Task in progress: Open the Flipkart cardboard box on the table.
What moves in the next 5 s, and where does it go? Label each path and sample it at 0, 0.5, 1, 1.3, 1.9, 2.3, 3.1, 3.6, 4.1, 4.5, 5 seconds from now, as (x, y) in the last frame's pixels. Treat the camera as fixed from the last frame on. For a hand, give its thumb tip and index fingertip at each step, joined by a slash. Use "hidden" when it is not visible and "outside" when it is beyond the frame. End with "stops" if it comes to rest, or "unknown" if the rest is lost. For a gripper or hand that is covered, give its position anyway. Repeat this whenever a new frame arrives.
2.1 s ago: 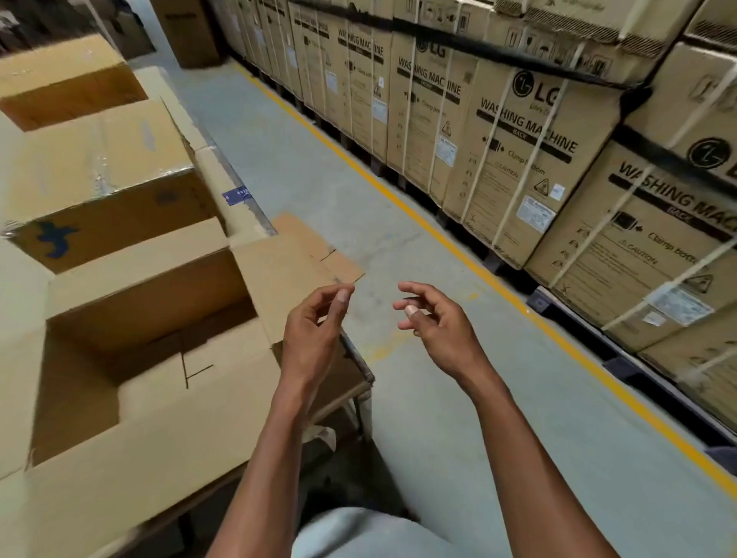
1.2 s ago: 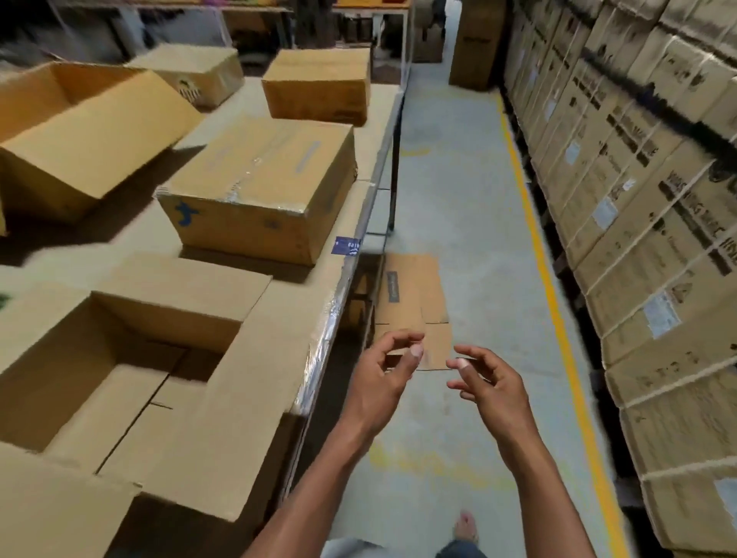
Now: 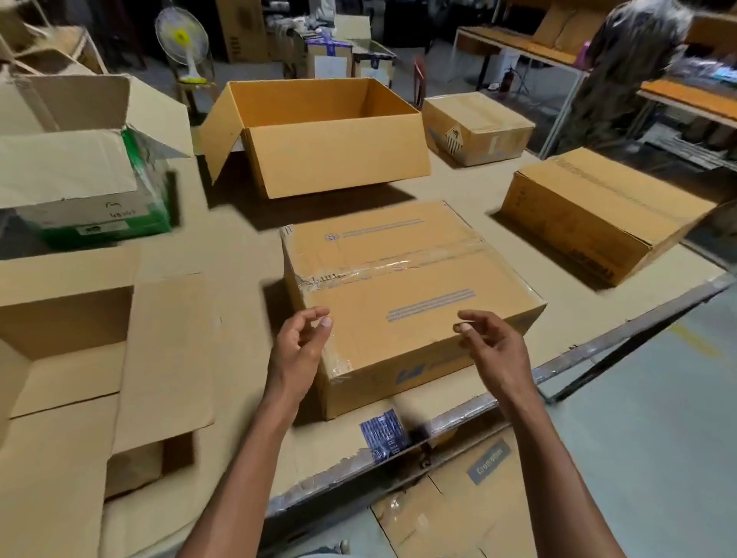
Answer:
large brown Flipkart cardboard box: (403, 299) (402, 296) (401, 297) (403, 256) (416, 258) (441, 252) (422, 300) (436, 303) (452, 305) (444, 313) (443, 311)
left hand: (328, 319)/(330, 309) (329, 317)/(304, 295) (334, 323)/(325, 318) (346, 335)/(321, 318) (347, 342)/(318, 328) (350, 193)/(328, 207) (366, 403)/(339, 386) (393, 382)/(337, 348) (326, 375)/(359, 383) (412, 391)/(417, 394) (497, 340)/(486, 325)
right hand: (463, 325)/(457, 314) (496, 267)/(506, 255) (500, 271)/(491, 269) (520, 277)/(517, 251) (548, 274)/(539, 258) (585, 158)/(552, 180) (542, 337)/(552, 315) (553, 299)/(543, 282) (587, 286)/(568, 286) (529, 378)/(515, 333) (518, 374)/(516, 335)

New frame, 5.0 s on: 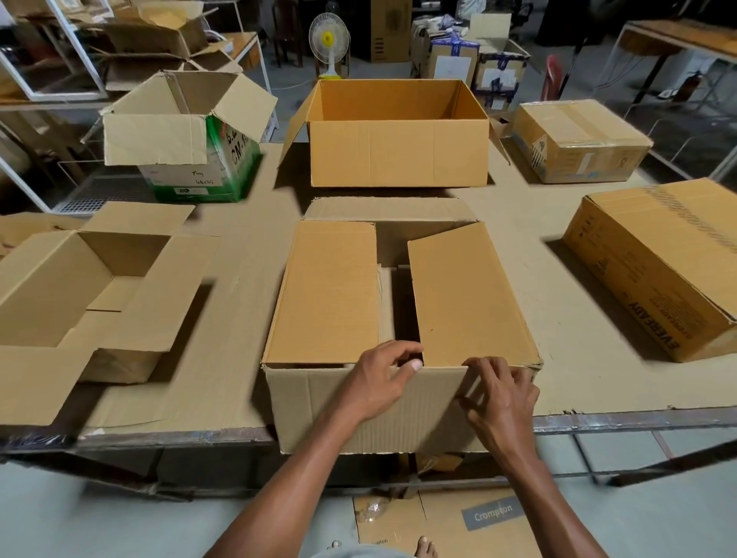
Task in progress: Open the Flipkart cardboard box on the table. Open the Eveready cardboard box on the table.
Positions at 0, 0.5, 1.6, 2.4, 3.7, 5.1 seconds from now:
large brown Flipkart cardboard box: (397, 320) (395, 318) (393, 318) (394, 326) (369, 311) (369, 311)
left hand: (418, 361)/(422, 344) (375, 312)/(363, 271) (300, 352)/(283, 334) (303, 355)/(289, 330) (630, 411)/(648, 411) (724, 281)/(700, 262)
right hand: (458, 410)/(467, 368) (455, 380)/(465, 358) (351, 346)/(376, 338) (487, 327)/(522, 316) (724, 458)/(734, 440) outside

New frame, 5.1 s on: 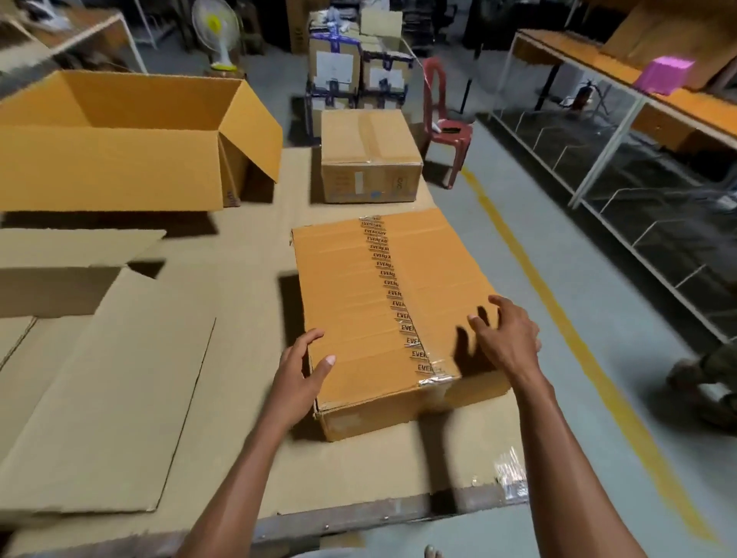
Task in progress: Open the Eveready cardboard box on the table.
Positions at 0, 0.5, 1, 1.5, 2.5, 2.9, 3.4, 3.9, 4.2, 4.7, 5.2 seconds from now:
orange Eveready cardboard box: (397, 316) (397, 319) (383, 268) (407, 273) (396, 309) (397, 315) (387, 319) (398, 319) (397, 319) (401, 321) (406, 325)
left hand: (333, 355)/(324, 328) (343, 346)/(332, 333) (331, 380)/(304, 353) (308, 286)/(289, 269) (324, 401)/(299, 371) (349, 394)/(297, 349) (265, 385)/(254, 396) (274, 391)/(232, 390) (273, 394)/(259, 392) (336, 339)/(344, 311) (361, 282)/(349, 268)
right hand: (472, 318)/(489, 301) (483, 316)/(487, 316) (494, 352)/(508, 325) (590, 246)/(560, 238) (504, 375)/(518, 347) (486, 375)/(510, 330) (495, 360)/(509, 331) (537, 351)/(569, 367) (538, 355)/(552, 357) (540, 357)/(551, 354) (561, 335)/(555, 318)

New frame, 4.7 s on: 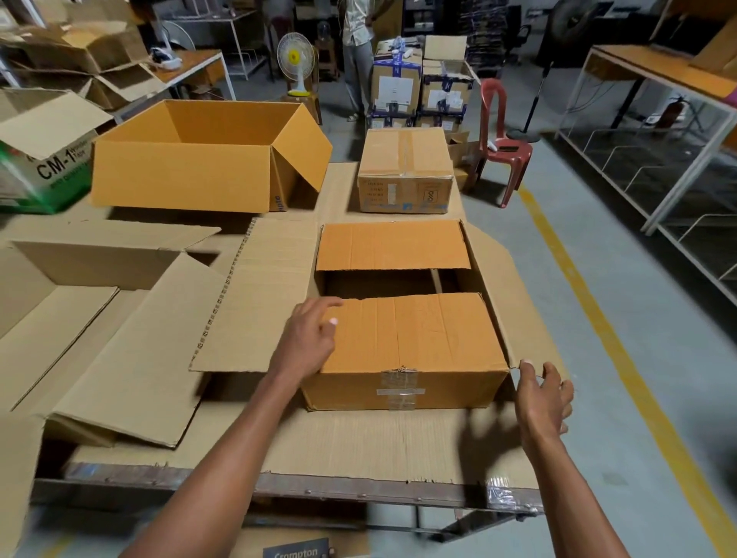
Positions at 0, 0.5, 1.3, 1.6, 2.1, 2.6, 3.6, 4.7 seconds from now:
orange Eveready cardboard box: (400, 316) (400, 319) (395, 338) (394, 337) (392, 349) (393, 326) (390, 332) (390, 332)
left hand: (331, 320)/(341, 297) (354, 272)/(348, 260) (364, 428)/(369, 357) (377, 377)/(368, 373) (386, 325)/(377, 301) (374, 237)/(358, 196) (414, 322)/(415, 326) (721, 395)/(730, 404)
right hand: (529, 362)/(547, 363) (537, 336)/(540, 322) (423, 416)/(424, 357) (427, 405)/(427, 381) (410, 402)/(420, 372) (415, 390)/(420, 366) (450, 393)/(451, 378) outside

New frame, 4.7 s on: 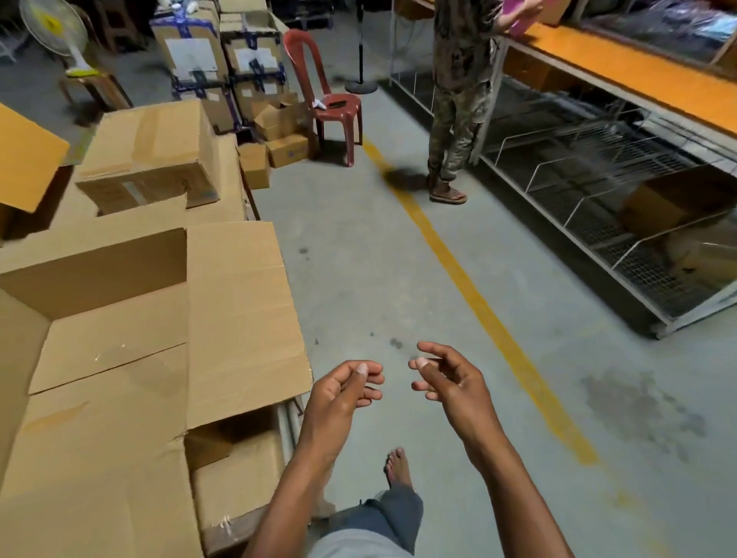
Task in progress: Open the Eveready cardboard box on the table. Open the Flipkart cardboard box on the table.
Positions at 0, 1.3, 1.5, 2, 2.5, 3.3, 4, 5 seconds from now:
small taped tan cardboard box: (153, 158) (153, 158) (153, 158) (153, 158) (153, 158) (153, 158) (155, 151) (123, 79)
left hand: (367, 366)/(383, 369) (260, 104)/(264, 108) (235, 83)/(239, 83) (172, 59)/(174, 61) (170, 83)/(170, 81) (177, 104)/(179, 107) (181, 103)/(188, 111) (147, 24)/(157, 33)
right hand: (420, 361)/(418, 346) (275, 97)/(272, 99) (247, 84)/(244, 83) (189, 62)/(185, 62) (150, 74)/(147, 73) (106, 111)/(88, 124) (110, 112)/(94, 126) (22, 6)/(36, 15)

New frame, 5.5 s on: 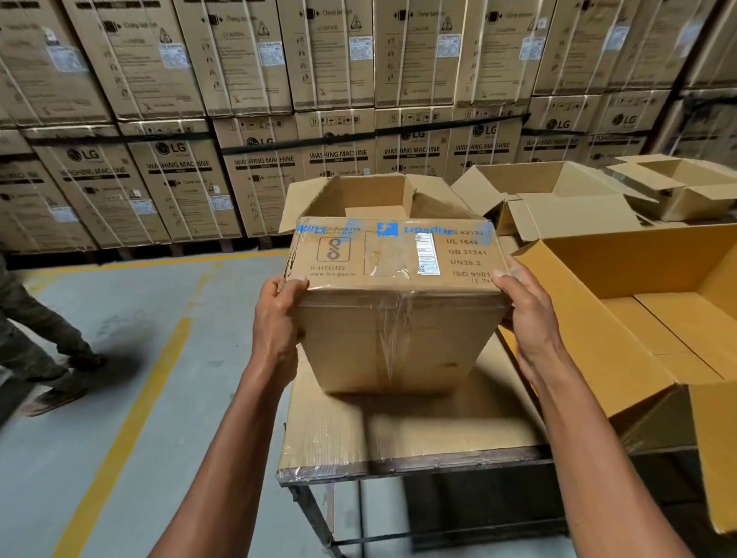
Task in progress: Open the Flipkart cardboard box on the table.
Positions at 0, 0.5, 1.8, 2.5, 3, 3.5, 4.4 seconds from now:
small taped tan cardboard box: (395, 301) (397, 360) (383, 363) (378, 363) (393, 368) stops
left hand: (302, 280)/(305, 283) (320, 427)/(313, 390) (337, 390)/(312, 349) (317, 411)/(292, 393) (317, 412)/(293, 393) (320, 410)/(290, 380) (339, 381)/(344, 396)
right hand: (496, 275)/(497, 251) (467, 421)/(486, 384) (446, 393)/(454, 361) (369, 407)/(385, 375) (458, 369)/(484, 352) (445, 391)/(471, 368) (489, 365)/(483, 363)

